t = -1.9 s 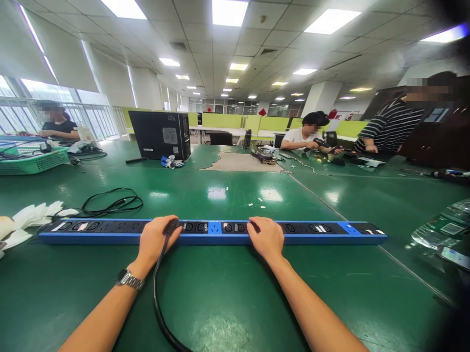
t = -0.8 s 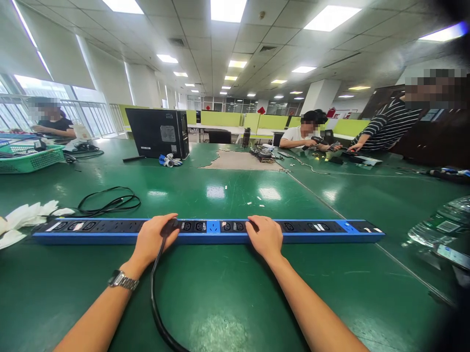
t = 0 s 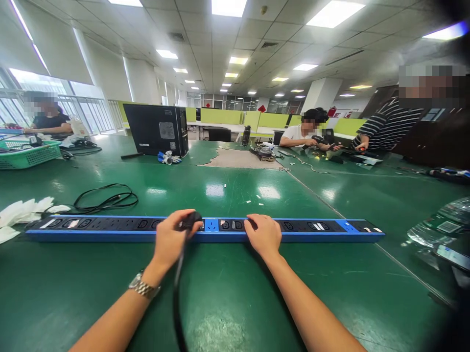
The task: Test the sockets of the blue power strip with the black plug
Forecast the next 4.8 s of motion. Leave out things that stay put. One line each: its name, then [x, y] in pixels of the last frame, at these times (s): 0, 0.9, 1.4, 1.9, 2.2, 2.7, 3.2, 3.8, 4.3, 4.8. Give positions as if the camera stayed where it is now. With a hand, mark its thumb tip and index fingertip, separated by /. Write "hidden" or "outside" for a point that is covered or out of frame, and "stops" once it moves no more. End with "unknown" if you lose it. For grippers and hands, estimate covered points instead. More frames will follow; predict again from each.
black plug with thick cable: [190, 220] [214, 224] [212, 229] [211, 231] [212, 225] [213, 224] [211, 224] [249, 218] [256, 221] [257, 221]
left hand: [199, 220]/[192, 211] [221, 233]/[216, 216] [208, 231]/[214, 216] [205, 232]/[215, 219] [207, 230]/[211, 215] [213, 229]/[212, 218] [210, 227]/[212, 218] [220, 231]/[218, 222] [215, 229]/[217, 227] [217, 230]/[219, 228]
right hand: [248, 220]/[247, 218] [244, 221]/[241, 217] [215, 243]/[209, 221] [212, 237]/[209, 224] [217, 233]/[216, 221] [218, 232]/[215, 224] [217, 230]/[215, 218] [244, 217]/[244, 214] [253, 218]/[250, 216] [252, 221]/[251, 219]

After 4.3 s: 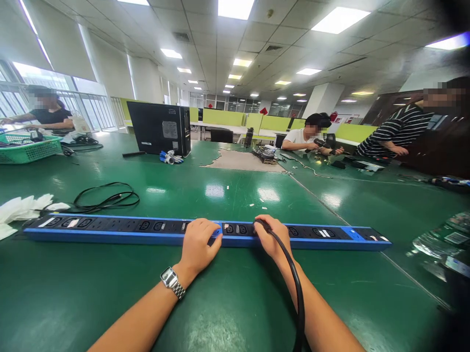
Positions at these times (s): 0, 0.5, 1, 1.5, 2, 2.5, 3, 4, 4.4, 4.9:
black plug with thick cable: [260, 226] [262, 226] [257, 230] [259, 230] [270, 223] [233, 236] [216, 226] [217, 229] [218, 232] [217, 239]
left hand: [219, 233]/[221, 231] [221, 234]/[222, 232] [221, 234]/[222, 232] [221, 235]/[222, 232] [221, 235]/[223, 231] [235, 246]/[234, 230] [210, 230]/[216, 219] [215, 231]/[219, 221] [221, 235]/[224, 221] [220, 235]/[231, 225]
right hand: [258, 222]/[254, 220] [257, 226]/[255, 223] [249, 230]/[252, 222] [253, 232]/[257, 226] [269, 222]/[265, 221] [240, 246]/[232, 231] [245, 241]/[239, 234] [244, 239]/[239, 237] stops

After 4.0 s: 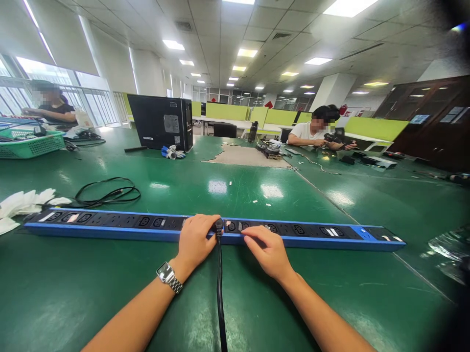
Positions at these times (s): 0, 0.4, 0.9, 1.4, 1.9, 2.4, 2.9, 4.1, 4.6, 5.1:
black plug with thick cable: [219, 226] [220, 229] [218, 237] [218, 236] [219, 228] [165, 201] [167, 217] [192, 225] [223, 224] [218, 225]
left hand: [217, 229]/[220, 218] [223, 232]/[226, 219] [221, 232]/[233, 223] [225, 229]/[232, 222] [218, 229]/[223, 217] [171, 204]/[169, 197] [174, 218]/[175, 210] [204, 222]/[195, 221] [231, 218]/[225, 221] [225, 228]/[220, 212]

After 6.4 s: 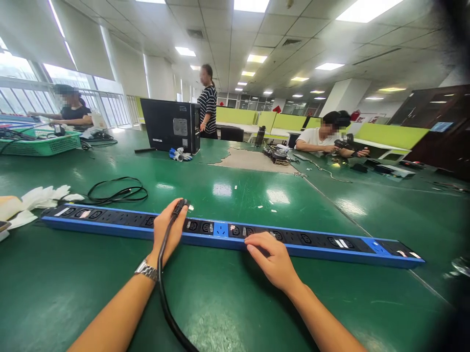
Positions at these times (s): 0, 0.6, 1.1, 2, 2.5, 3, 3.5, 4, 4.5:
black plug with thick cable: [181, 205] [169, 217] [175, 224] [175, 214] [215, 225] [224, 229] [235, 222] [269, 230] [269, 230]
left hand: [186, 207]/[184, 202] [177, 222]/[178, 213] [184, 227]/[184, 217] [185, 219]/[182, 208] [222, 228]/[222, 219] [225, 233]/[226, 217] [224, 238]/[223, 212] [228, 241]/[223, 214] [227, 241]/[225, 216]
right hand: [249, 246]/[245, 247] [250, 245]/[245, 247] [248, 245]/[244, 247] [248, 247]/[244, 248] [247, 245]/[243, 247] [232, 240]/[229, 230] [232, 226]/[233, 214] [274, 225]/[272, 222] [271, 227]/[269, 222]

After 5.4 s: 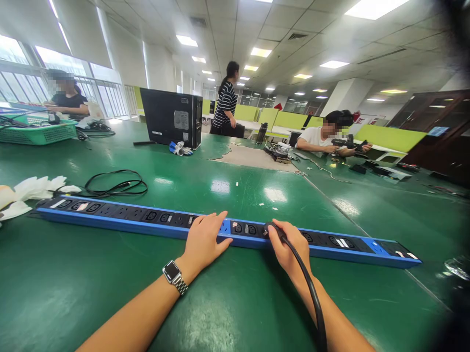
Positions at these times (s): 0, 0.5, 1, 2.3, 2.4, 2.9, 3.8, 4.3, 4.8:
black plug with thick cable: [271, 229] [271, 232] [272, 233] [206, 228] [211, 227] [212, 225] [218, 217] [216, 214] [225, 228]
left hand: [229, 238]/[228, 213] [227, 237]/[227, 214] [227, 238]/[229, 214] [221, 223]/[217, 213] [222, 225]/[218, 212] [221, 226]/[219, 216] [230, 218]/[227, 218] [232, 216]/[228, 220] [231, 229]/[234, 216]
right hand: [270, 227]/[271, 222] [265, 230]/[266, 225] [262, 232]/[267, 227] [248, 241]/[244, 236] [248, 241]/[244, 237] [250, 239]/[246, 239] [250, 239]/[245, 242] stops

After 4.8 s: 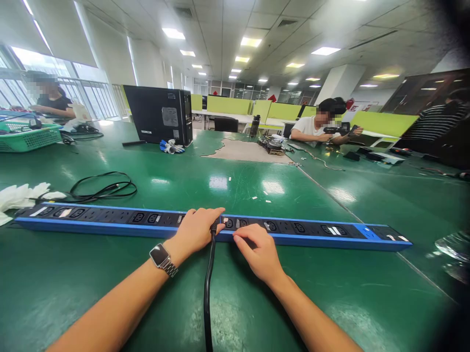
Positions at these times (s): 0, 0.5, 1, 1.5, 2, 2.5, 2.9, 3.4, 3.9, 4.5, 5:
black plug with thick cable: [215, 225] [213, 224] [159, 213] [162, 217] [164, 220] [199, 218] [213, 218] [206, 217] [214, 223] [232, 237] [264, 223]
left hand: [221, 225]/[224, 212] [219, 221]/[220, 213] [160, 206]/[164, 208] [172, 212]/[175, 208] [175, 219]/[173, 208] [203, 218]/[202, 211] [218, 219]/[218, 211] [215, 217]/[214, 212] [215, 226]/[218, 213] [233, 243]/[235, 224] [225, 234]/[227, 228]
right hand: [236, 236]/[233, 239] [237, 237]/[234, 240] [238, 238]/[234, 241] [237, 238]/[234, 242] [237, 238]/[234, 242] [236, 237]/[233, 242] [236, 238]/[233, 242] [236, 237]/[233, 242] [235, 237]/[232, 241] [236, 240]/[236, 227] [267, 219]/[266, 215]

